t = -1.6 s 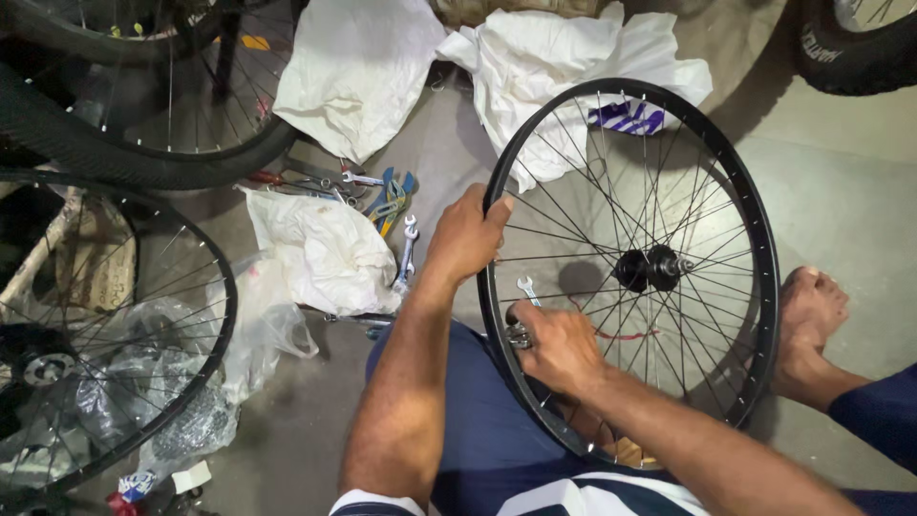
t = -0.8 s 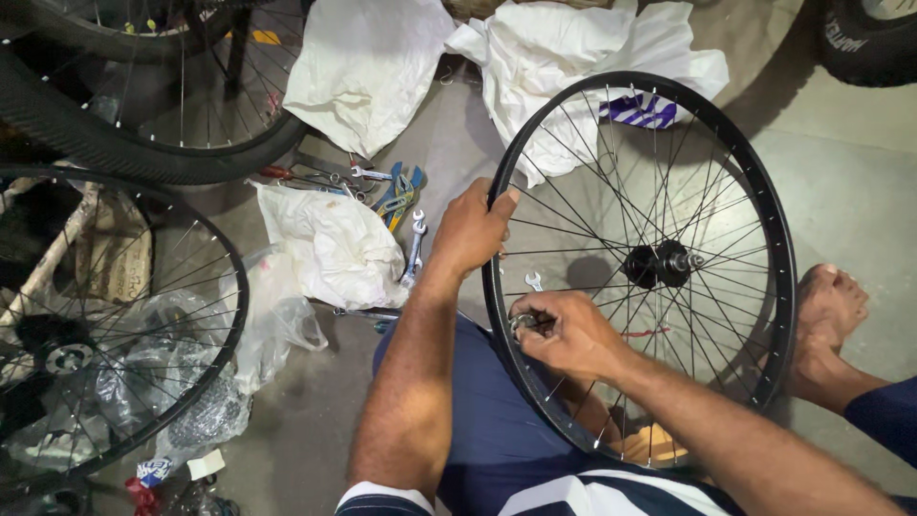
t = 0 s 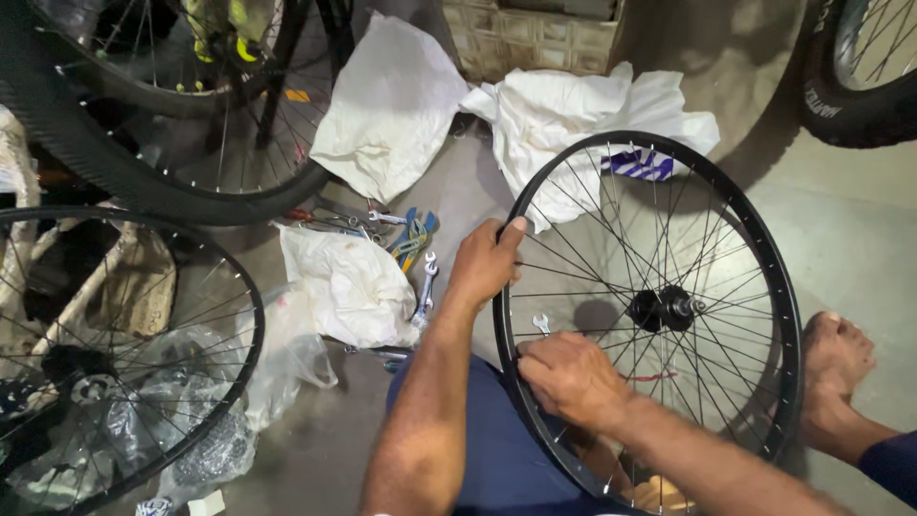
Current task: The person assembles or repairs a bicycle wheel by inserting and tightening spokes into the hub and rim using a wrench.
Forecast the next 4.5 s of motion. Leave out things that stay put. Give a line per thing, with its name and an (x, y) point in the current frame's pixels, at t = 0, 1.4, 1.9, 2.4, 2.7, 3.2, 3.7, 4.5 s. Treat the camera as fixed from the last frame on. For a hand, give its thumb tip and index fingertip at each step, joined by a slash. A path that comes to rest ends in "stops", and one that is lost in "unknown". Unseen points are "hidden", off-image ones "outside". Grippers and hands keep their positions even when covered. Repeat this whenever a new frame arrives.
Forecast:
left hand: (523, 221)/(516, 241) (519, 244)/(503, 267) (517, 242)/(500, 264) (518, 246)/(503, 266) (523, 245)/(505, 266) (526, 244)/(507, 264) (523, 244)/(506, 258) (518, 244)/(502, 258)
right hand: (530, 380)/(527, 369) (532, 368)/(532, 340) (524, 375)/(518, 333) (542, 371)/(523, 354) (533, 388)/(535, 356) (538, 376)/(529, 355) (533, 364)/(531, 335) (535, 375)/(549, 352)

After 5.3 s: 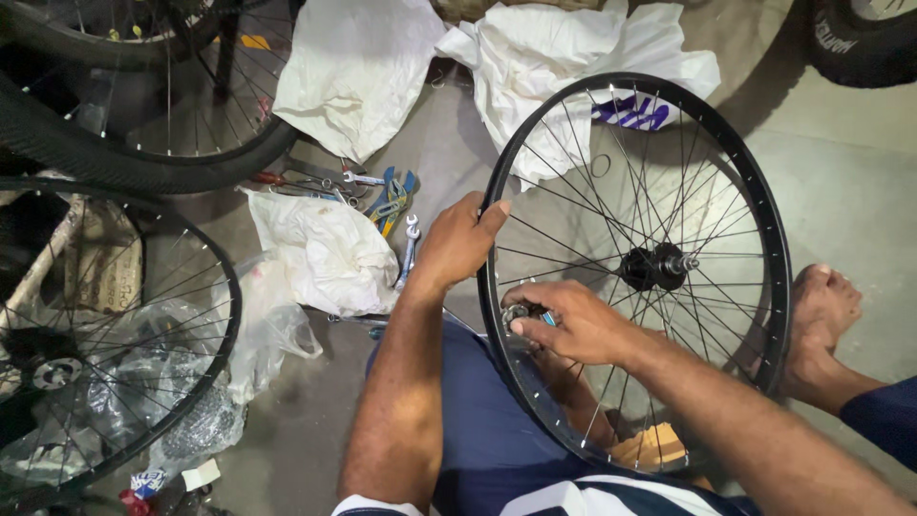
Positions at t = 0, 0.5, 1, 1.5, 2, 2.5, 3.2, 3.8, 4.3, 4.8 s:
small round metal spoke wrench: (516, 317) (523, 313) (517, 316) (514, 320) (517, 321) (516, 337) (514, 321) stops
left hand: (505, 204)/(488, 219) (507, 205)/(492, 223) (505, 205)/(490, 221) (506, 205)/(489, 227) (506, 205)/(497, 224) (496, 225)/(484, 194) (492, 196)/(482, 240) (502, 210)/(483, 236) stops
right hand: (514, 326)/(506, 300) (519, 327)/(515, 305) (520, 336)/(514, 301) (521, 341)/(533, 328) (515, 337)/(524, 335) (528, 353)/(528, 343) (522, 319)/(512, 314) (519, 340)/(529, 321) (522, 338)/(515, 308) (519, 345)/(511, 322)

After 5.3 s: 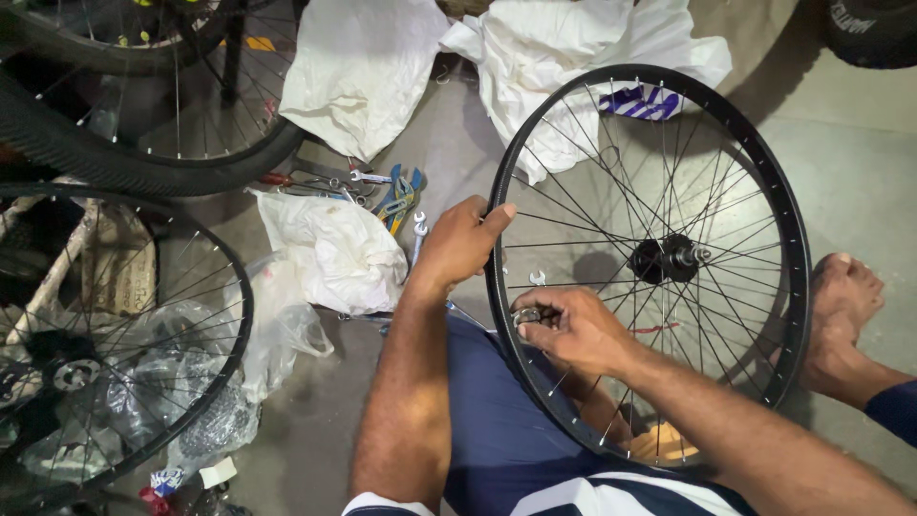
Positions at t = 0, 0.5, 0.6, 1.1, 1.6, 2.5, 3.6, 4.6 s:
small round metal spoke wrench: (527, 317) (530, 317) (530, 318) (528, 328) (518, 315) (525, 335) (523, 327) (556, 365)
left hand: (513, 208)/(490, 235) (514, 210)/(489, 236) (514, 210)/(491, 236) (513, 214)/(485, 237) (506, 197)/(499, 233) (504, 209)/(498, 242) (511, 192)/(492, 224) (505, 189)/(499, 193)
right hand: (526, 334)/(519, 317) (528, 333)/(521, 311) (527, 333)/(521, 315) (525, 342)/(535, 315) (526, 328)/(524, 322) (528, 346)/(528, 330) (523, 337)/(517, 318) (566, 374)/(554, 359)

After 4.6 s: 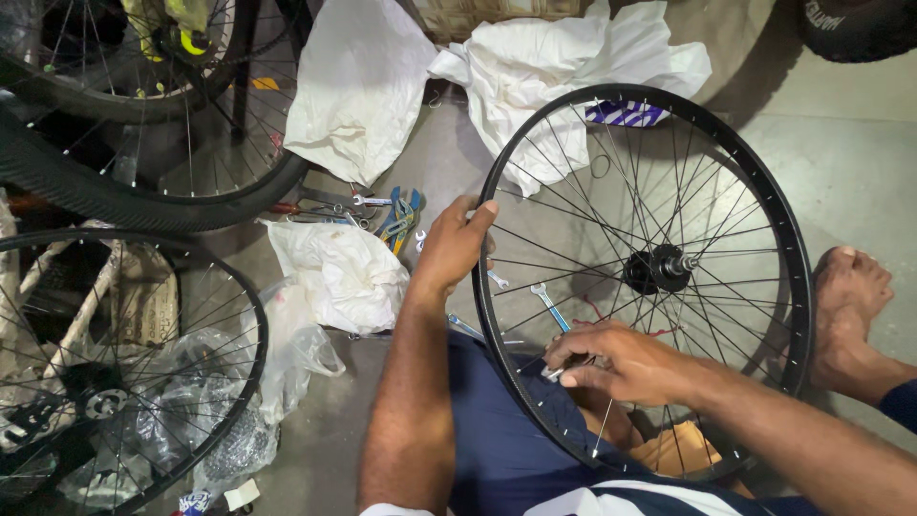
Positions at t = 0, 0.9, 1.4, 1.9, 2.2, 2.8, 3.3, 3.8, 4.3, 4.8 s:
black spoked bicycle wheel: (651, 272) (656, 274) (654, 275) (653, 273) (655, 279) (680, 260) (633, 314) (639, 344) (723, 349) (663, 434)
small round metal spoke wrench: (553, 373) (519, 334) (519, 328) (521, 329) (524, 333) (532, 319) (606, 316) (730, 312) outside outside
left hand: (495, 204)/(491, 207) (496, 200)/(495, 222) (498, 204)/(494, 223) (499, 205)/(494, 224) (501, 208)/(497, 228) (494, 184)/(511, 203) (527, 302)/(558, 230) (636, 395)/(609, 296) (663, 400)/(706, 273) (547, 384)/(574, 333)
right hand: (562, 381)/(551, 367) (519, 353)/(522, 327) (538, 333)/(532, 316) (523, 347)/(522, 313) (520, 352)/(532, 319) (534, 344)/(522, 308) (608, 354)/(583, 303) (613, 303)/(596, 296) outside outside

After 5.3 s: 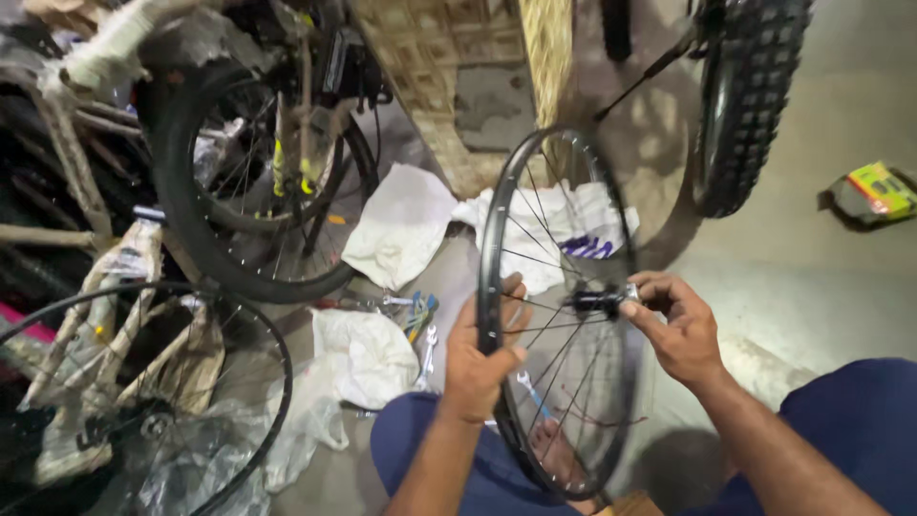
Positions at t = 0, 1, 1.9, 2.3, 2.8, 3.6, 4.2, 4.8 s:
black spoked bicycle wheel: (570, 305) (612, 326) (605, 325) stops
small round metal spoke wrench: (630, 292) (563, 359) (519, 399) (526, 403) (518, 395) (528, 404) stops
left hand: (520, 349)/(505, 286) (485, 303)/(483, 300) (494, 305)/(485, 294) stops
right hand: (630, 310)/(640, 301) (556, 377)/(562, 357) (529, 404)/(515, 391) (533, 416)/(534, 390) (525, 406)/(523, 401) (538, 424)/(528, 400) (537, 419)/(535, 392) (535, 419)/(535, 400)

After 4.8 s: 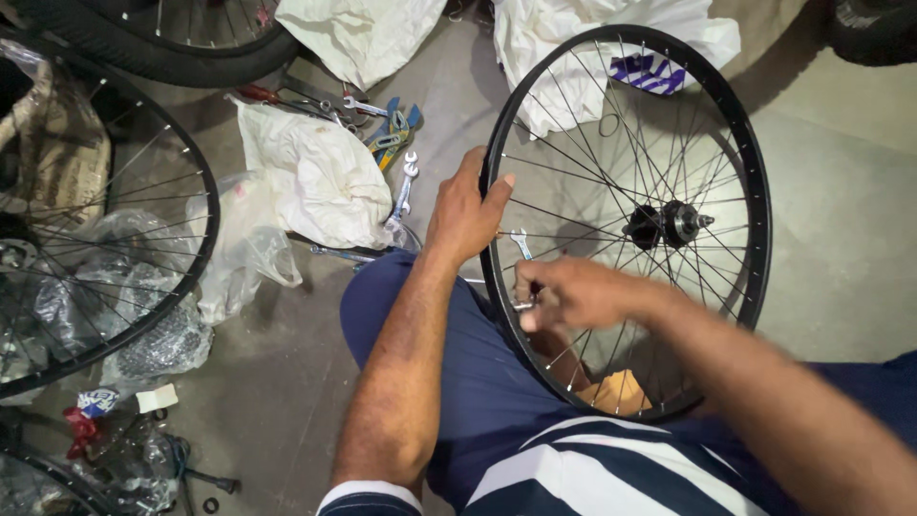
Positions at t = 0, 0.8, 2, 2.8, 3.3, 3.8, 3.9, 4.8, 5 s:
small round metal spoke wrench: (524, 305) (508, 287) (524, 298) (515, 305) (522, 303) (520, 309) (518, 307) (522, 305) (514, 304)
left hand: (507, 180)/(487, 152) (508, 179)/(486, 151) (507, 182)/(486, 161) (505, 179)/(482, 163) (505, 182)/(482, 167) stops
right hand: (531, 328)/(532, 302) (517, 309)/(515, 299) (526, 327)/(526, 302) (532, 315)/(523, 299) (529, 333)/(522, 305) (531, 331)/(518, 303) (528, 320)/(518, 298) (529, 332)/(525, 313) (525, 309)/(519, 298)

